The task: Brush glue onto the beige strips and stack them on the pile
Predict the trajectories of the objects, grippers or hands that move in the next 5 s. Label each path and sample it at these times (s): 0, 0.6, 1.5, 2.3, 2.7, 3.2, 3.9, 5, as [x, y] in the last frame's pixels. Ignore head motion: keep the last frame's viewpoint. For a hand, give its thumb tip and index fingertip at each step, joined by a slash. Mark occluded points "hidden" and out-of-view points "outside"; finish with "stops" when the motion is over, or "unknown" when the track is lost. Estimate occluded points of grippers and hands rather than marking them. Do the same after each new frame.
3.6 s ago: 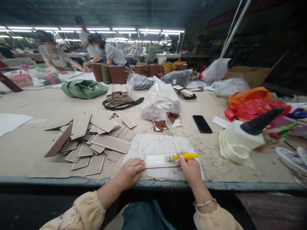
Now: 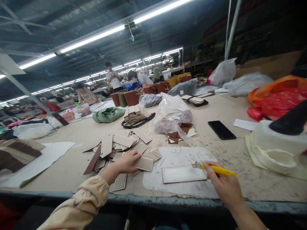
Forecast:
yellow glue brush: [214, 169] [215, 168] [222, 171] [224, 173] [225, 174] [196, 194] [225, 174] [211, 170]
plain beige strip: hidden hidden [149, 162] [135, 223] [141, 222] [160, 222] [188, 173] [182, 172]
stack of plain beige strips: [140, 163] [147, 160] hidden [146, 162] stops
left hand: [137, 170]/[142, 157] [145, 167]/[147, 157] [143, 173]/[146, 160] outside/[135, 218] outside/[141, 218] [155, 209]/[174, 220] [142, 210]/[151, 208] [161, 183]/[166, 182]
right hand: [206, 166]/[205, 165] [206, 165]/[205, 165] [214, 166]/[212, 165] [214, 169]/[212, 166] [214, 170]/[212, 165] [185, 198]/[185, 192] [209, 171]/[214, 169] [201, 169]/[205, 169]

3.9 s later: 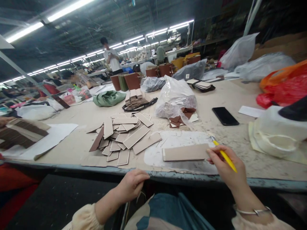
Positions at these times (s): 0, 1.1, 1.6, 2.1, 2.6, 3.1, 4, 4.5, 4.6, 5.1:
yellow glue brush: [224, 154] [210, 151] [208, 151] [208, 151] [208, 151] [206, 151] stops
plain beige strip: [187, 153] [182, 152] stops
left hand: [144, 180]/[151, 179] [161, 160]/[165, 160] stops
right hand: [208, 151]/[212, 150] [200, 150]/[204, 150] [199, 149]/[201, 149] [200, 149]/[202, 150] [200, 150]/[202, 150] stops

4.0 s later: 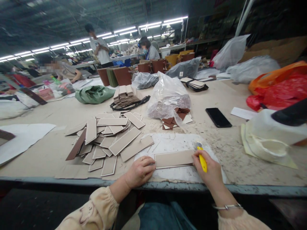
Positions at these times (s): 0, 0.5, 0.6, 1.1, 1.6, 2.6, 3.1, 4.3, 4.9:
yellow glue brush: [202, 158] [202, 158] [202, 158] [200, 158] [201, 158] [201, 160] [198, 161] [189, 165] [205, 162]
cream panel with brown edge: [174, 160] [174, 160] [174, 160] [174, 159] [173, 159] [174, 160] [172, 161] [170, 160] [173, 171]
plain beige strip: [175, 158] [175, 159] [175, 159] [174, 159] [173, 159] [174, 160] [172, 160] [169, 159] [172, 170]
left hand: [153, 170]/[157, 169] [153, 170]/[157, 169] [153, 170]/[157, 169] [152, 170]/[157, 169] [153, 169]/[157, 169] [155, 169]/[156, 171] [155, 168]/[157, 170] [160, 163]/[160, 153] [164, 173]/[156, 177]
right hand: [194, 156]/[195, 156] [194, 156]/[195, 156] [194, 156]/[195, 156] [195, 156]/[194, 156] [196, 156]/[195, 156] [196, 158]/[195, 157] [194, 159]/[192, 159] [182, 170]/[185, 161] [196, 161]/[199, 160]

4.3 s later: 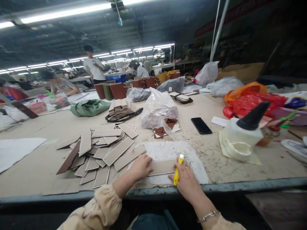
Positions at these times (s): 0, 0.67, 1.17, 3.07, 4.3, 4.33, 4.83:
yellow glue brush: [178, 170] [188, 164] [183, 169] [199, 166] [166, 163] [166, 163] [191, 160]
cream panel with brown edge: [162, 167] [163, 177] [160, 181] [130, 127] stops
plain beige strip: [162, 167] [163, 177] [160, 181] [130, 127] stops
cream panel with brown edge: hidden hidden hidden hidden [157, 168] [157, 168] [166, 165]
left hand: [151, 170]/[152, 161] [154, 177]/[147, 183] unknown
right hand: [172, 175]/[174, 166] [180, 163]/[183, 163] [177, 168]/[177, 166] [192, 163]/[188, 157] [162, 160]/[163, 162] [162, 160]/[163, 162] [185, 157]/[186, 159]

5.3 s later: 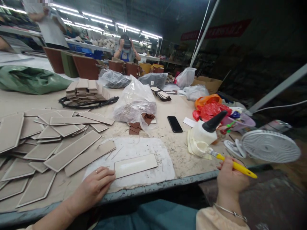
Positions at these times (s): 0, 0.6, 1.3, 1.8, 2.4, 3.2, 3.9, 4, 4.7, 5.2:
yellow glue brush: [232, 164] [212, 149] [233, 162] [155, 165] [138, 166] [139, 166] [161, 164] [165, 164] [138, 165] [138, 169]
right hand: [228, 157]/[227, 157] [209, 146]/[209, 150] [231, 157]/[226, 161] [152, 162]/[154, 161] [135, 163]/[137, 164] [136, 163]/[136, 164] [156, 161]/[158, 163] [160, 160]/[162, 162] [134, 162]/[134, 163] [133, 170]/[132, 167]

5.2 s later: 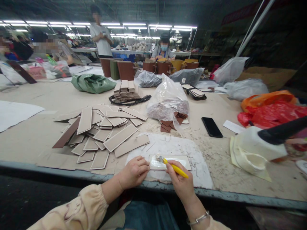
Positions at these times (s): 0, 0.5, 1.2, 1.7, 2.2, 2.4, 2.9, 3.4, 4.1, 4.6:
yellow glue brush: [173, 166] [196, 171] [207, 174] [212, 176] [203, 173] [204, 173] [205, 170] [202, 170] [197, 170] [196, 169]
left hand: [147, 170]/[151, 172] [148, 170]/[151, 172] [147, 170]/[150, 172] [147, 170]/[150, 172] [147, 170]/[150, 173] [147, 171]/[150, 173] [127, 153]/[129, 147] [124, 153]/[126, 145] [126, 153]/[129, 144] [126, 146]/[126, 136]
right hand: [169, 166]/[167, 163] [191, 169]/[190, 166] [201, 171]/[200, 170] [205, 171]/[204, 171] [197, 170]/[197, 168] [197, 168]/[198, 166] [197, 168]/[197, 161] [194, 169]/[194, 161] [190, 170]/[190, 163] [189, 169]/[189, 163]

